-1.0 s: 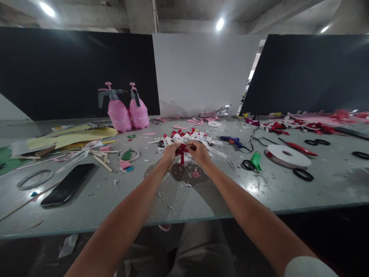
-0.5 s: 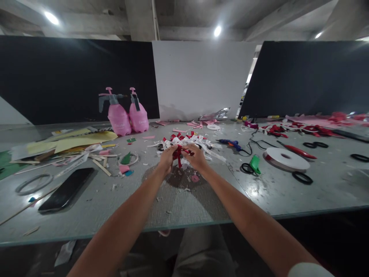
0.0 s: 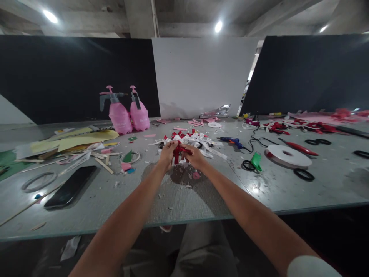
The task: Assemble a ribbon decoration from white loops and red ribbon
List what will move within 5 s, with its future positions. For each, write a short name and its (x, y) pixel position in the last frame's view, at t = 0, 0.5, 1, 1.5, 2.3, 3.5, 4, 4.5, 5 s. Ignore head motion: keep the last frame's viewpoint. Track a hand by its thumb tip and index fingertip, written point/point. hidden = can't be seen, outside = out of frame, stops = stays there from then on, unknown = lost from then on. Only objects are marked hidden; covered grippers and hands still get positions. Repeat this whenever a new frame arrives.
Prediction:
red ribbon strip: (179, 149) (179, 149) (178, 152) (184, 141) (183, 145) (182, 142) (181, 145) stops
left hand: (179, 141)/(177, 143) (180, 141)/(179, 141) (183, 144)/(183, 147) (178, 141)/(179, 138) (180, 147)/(181, 141) (179, 143)/(176, 138) (178, 146)/(177, 143) unknown
right hand: (181, 152)/(177, 144) (180, 156)/(177, 142) (182, 149)/(175, 148) (188, 143)/(184, 138) (188, 143)/(189, 148) (185, 144)/(187, 143) (181, 150)/(179, 143) (177, 152)/(178, 148) (182, 147)/(182, 143)

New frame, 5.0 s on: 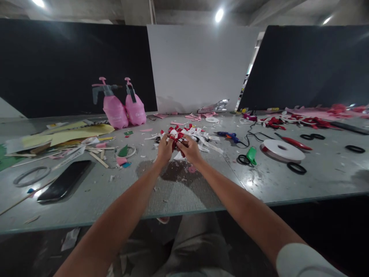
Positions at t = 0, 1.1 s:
left hand: (173, 138)/(174, 139) (151, 136)/(150, 133)
right hand: (177, 144)/(177, 139) (198, 135)/(195, 128)

